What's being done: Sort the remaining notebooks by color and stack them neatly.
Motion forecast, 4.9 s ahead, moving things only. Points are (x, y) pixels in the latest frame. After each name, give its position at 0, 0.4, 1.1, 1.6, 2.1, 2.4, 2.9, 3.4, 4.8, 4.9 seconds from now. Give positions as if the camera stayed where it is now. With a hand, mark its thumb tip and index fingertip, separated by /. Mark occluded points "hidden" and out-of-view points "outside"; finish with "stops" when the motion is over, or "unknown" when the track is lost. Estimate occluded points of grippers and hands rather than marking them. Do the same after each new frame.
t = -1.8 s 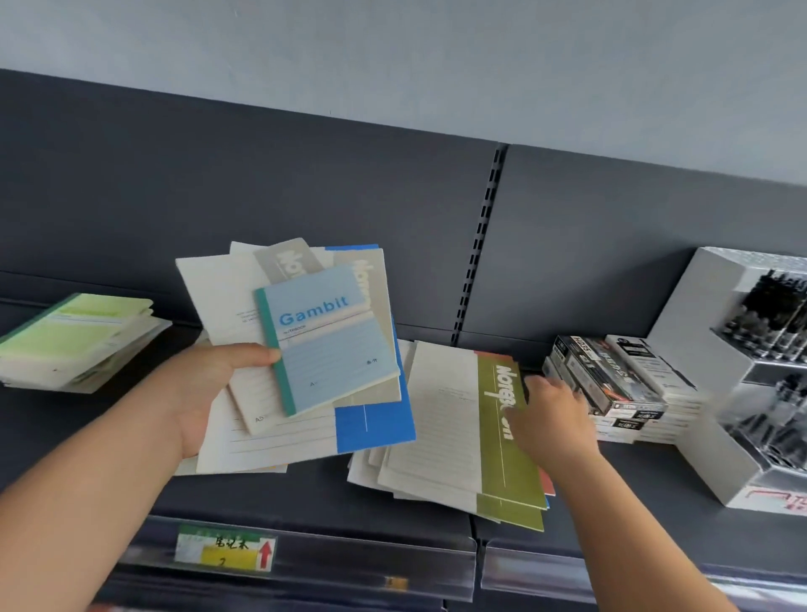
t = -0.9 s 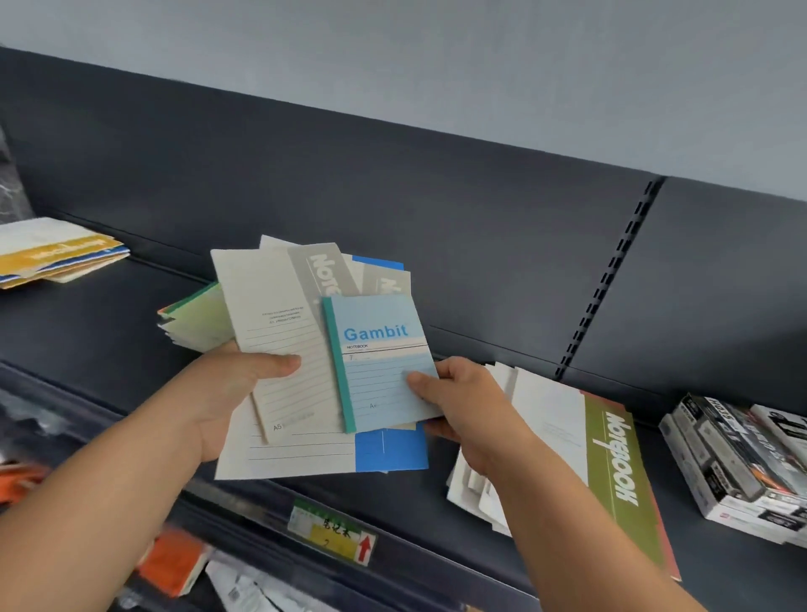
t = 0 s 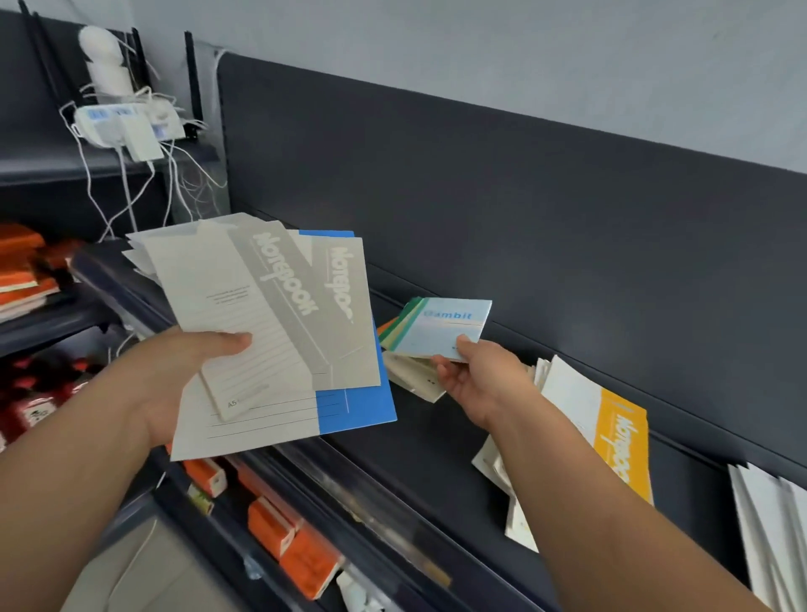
pair of small gray-striped notebooks: (258, 313) (361, 318) (739, 434) (664, 436) (636, 419) (630, 449) (564, 417) stops
large blue-striped notebook: (290, 419) (368, 427) (642, 542) (548, 436) (456, 327) (527, 356) (750, 475) (806, 611) hidden hidden
left hand: (254, 343)/(267, 328) (350, 347)/(359, 326) (721, 524)/(724, 489) (653, 547)/(653, 489) (449, 382)/(460, 364) (518, 395)/(530, 384) outside outside/(803, 577) (80, 322)/(61, 260) (90, 297)/(74, 242)
right hand: (454, 344)/(450, 342) (497, 336)/(488, 345) outside (784, 528)/(763, 517) (707, 470)/(699, 456) (661, 494)/(644, 489) outside outside (216, 324)/(258, 293) (213, 298)/(253, 272)

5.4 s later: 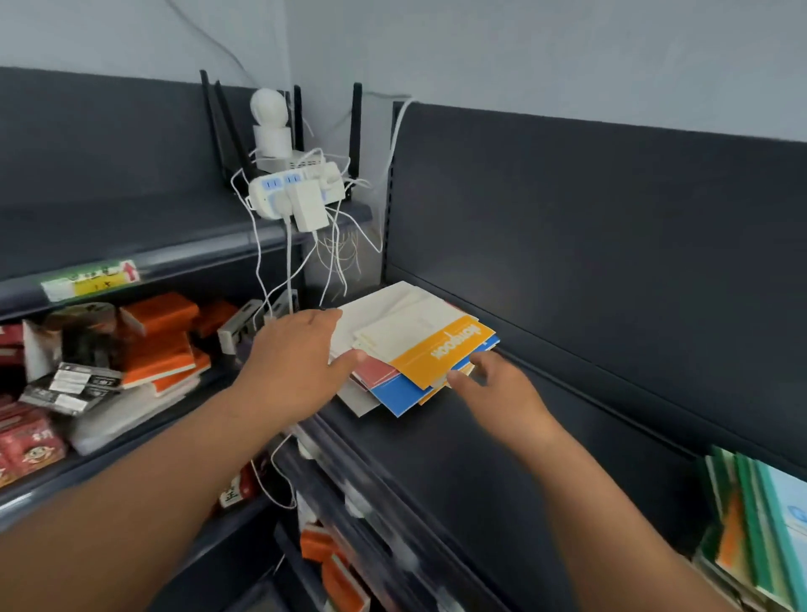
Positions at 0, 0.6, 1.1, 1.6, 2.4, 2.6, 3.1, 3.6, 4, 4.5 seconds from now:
small orange-striped notebook: (422, 338) (422, 338) (429, 336) (424, 334) (472, 308) (483, 334) (755, 522) outside outside outside
small gray-striped notebook: hidden (373, 361) (383, 363) (376, 368) (408, 332) (408, 362) (599, 441) outside outside outside
large red-striped notebook: (369, 366) (369, 366) (363, 359) (364, 367) (375, 336) (390, 372) (547, 592) outside outside hidden
large blue-striped notebook: (398, 395) (398, 395) (384, 399) (368, 396) (377, 390) hidden hidden hidden outside hidden
left hand: (364, 346)/(340, 305) (381, 306)/(373, 290) (385, 305)/(388, 292) (384, 308)/(394, 295) (408, 247)/(428, 287) (422, 310)/(443, 329) (592, 469)/(623, 478) outside outside outside
right hand: (452, 365)/(471, 344) (437, 333)/(460, 347) (437, 335)/(461, 349) (436, 338)/(449, 335) (471, 339)/(488, 332) (492, 353)/(517, 342) outside unknown

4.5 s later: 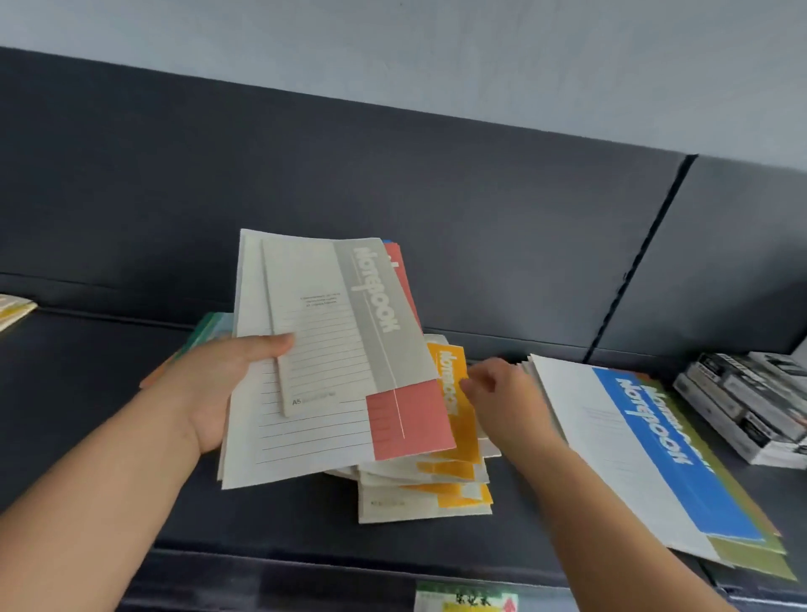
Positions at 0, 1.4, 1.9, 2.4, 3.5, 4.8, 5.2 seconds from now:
small orange-striped notebook: (451, 401) (455, 363) stops
small gray-striped notebook: (343, 322) (440, 387) hidden hidden hidden (426, 387) (426, 387)
large red-striped notebook: (334, 432) (315, 360) (370, 353) (391, 338) (534, 353) (666, 433) (675, 457)
large blue-striped notebook: (388, 241) (356, 236) (413, 228) (438, 232) (476, 279) (660, 332) (677, 351)
left hand: (300, 346)/(315, 346) (282, 342)/(298, 337) (330, 342)/(339, 326) (326, 378)/(347, 313) (442, 339)/(456, 320) (539, 348)/(560, 324) (557, 363)/(566, 338)
right hand: (462, 374)/(462, 380) (461, 388)/(470, 393) (422, 356)/(417, 339) (433, 346)/(433, 336) (575, 371)/(569, 360) (702, 428)/(712, 441) (735, 446)/(725, 444)

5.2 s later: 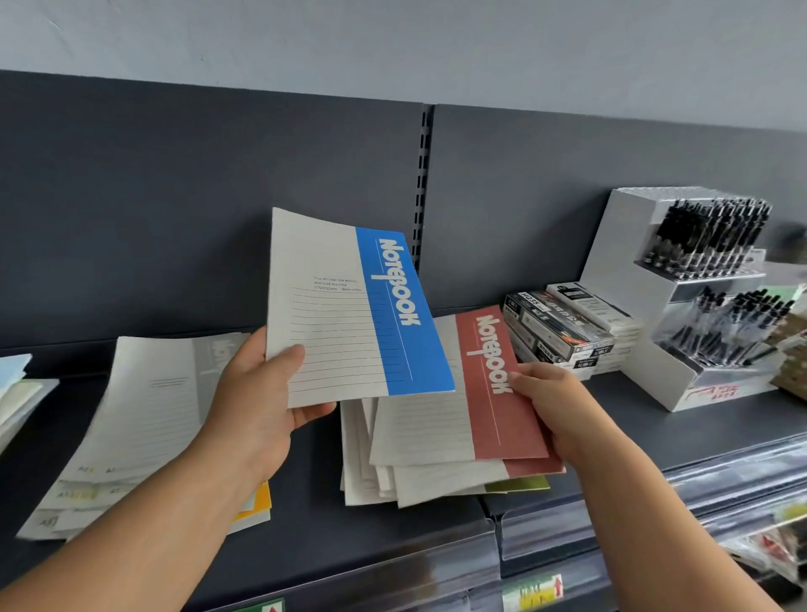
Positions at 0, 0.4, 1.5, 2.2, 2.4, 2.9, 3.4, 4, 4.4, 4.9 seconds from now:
large red-striped notebook: (460, 404) (505, 428) hidden hidden hidden hidden hidden hidden hidden hidden
large blue-striped notebook: (353, 312) (420, 393) (434, 361) stops
left hand: (302, 344)/(308, 315) (372, 385)/(368, 367) outside unknown
right hand: (507, 379)/(500, 380) (505, 364)/(491, 385) outside outside outside outside outside outside outside outside

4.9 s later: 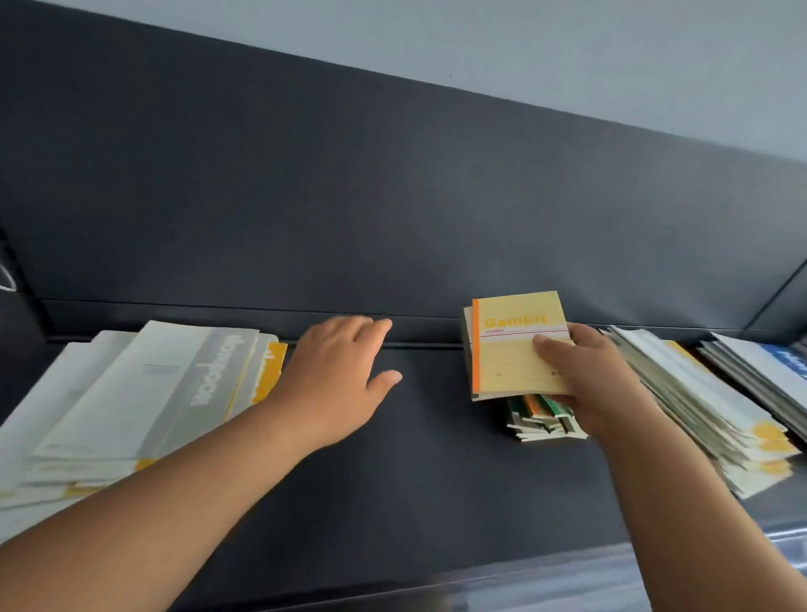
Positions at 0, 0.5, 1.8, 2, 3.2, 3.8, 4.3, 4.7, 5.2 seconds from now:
small yellow Gambit notebook: (520, 343) (551, 363) stops
small gray Gambit notebook: (469, 353) (504, 356) hidden hidden hidden hidden hidden hidden hidden
small gray-striped notebook: (158, 389) (158, 389) (179, 386) (180, 390) (135, 404) (131, 398) (176, 352) (450, 402) outside
small orange-striped notebook: hidden (187, 469) (197, 460) (186, 462) (135, 484) (128, 498) (174, 471) (477, 529) outside
bunch of orange- and red-striped notebooks: (129, 504) (129, 504) (129, 504) (129, 504) (120, 514) (136, 526) (152, 502) (424, 558) outside
left hand: (401, 362)/(389, 309) (441, 378)/(426, 323) (163, 435)/(157, 404) (130, 415)/(155, 378) (67, 394)/(72, 372) (99, 407)/(116, 378) (159, 361)/(153, 325) (371, 387)/(403, 391) (742, 490)/(739, 466)
right hand: (536, 340)/(532, 329) (569, 360)/(586, 346) (227, 386)/(279, 378) (226, 410)/(242, 414) (195, 410)/(231, 379) (200, 410)/(228, 379) (254, 351)/(249, 361) (495, 430)/(501, 396) outside

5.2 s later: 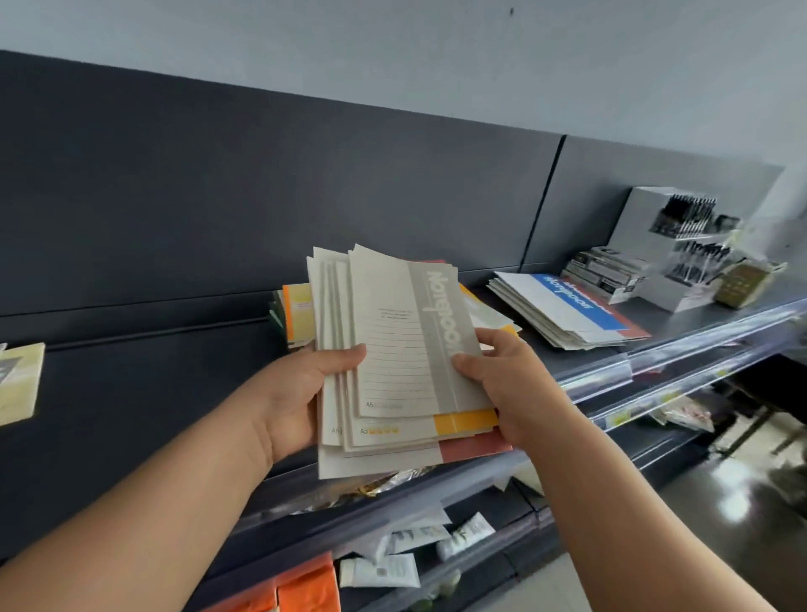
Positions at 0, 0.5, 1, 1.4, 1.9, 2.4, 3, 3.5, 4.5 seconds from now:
small gray-striped notebook: (414, 334) (455, 273) (478, 274) (471, 300) hidden hidden hidden hidden hidden
small orange-striped notebook: (441, 425) (460, 333) (410, 258) (455, 270) (482, 277) (481, 278) (472, 305) (494, 272) (494, 272)
small gray-striped notebook: hidden hidden hidden hidden (454, 306) (439, 293) (441, 288) (459, 288) (458, 284)
bunch of orange- and red-striped notebooks: (410, 456) (437, 349) (420, 321) (468, 336) (499, 342) (470, 349) (462, 350) (487, 347) (416, 288)
left hand: (370, 356)/(380, 342) (409, 286)/(415, 274) (392, 268)/(378, 256) (439, 283)/(418, 271) (464, 282)/(454, 274) (434, 297)/(427, 286) (424, 298)/(421, 285) (451, 288)/(441, 278) (409, 307)/(401, 277)
right hand: (450, 352)/(457, 328) (483, 291)/(488, 288) (503, 283)/(498, 277) (486, 312)/(482, 302) (491, 278)/(489, 281) (499, 270)/(500, 269) (483, 292)/(476, 293) (478, 285)/(475, 277) (477, 286)/(480, 279)

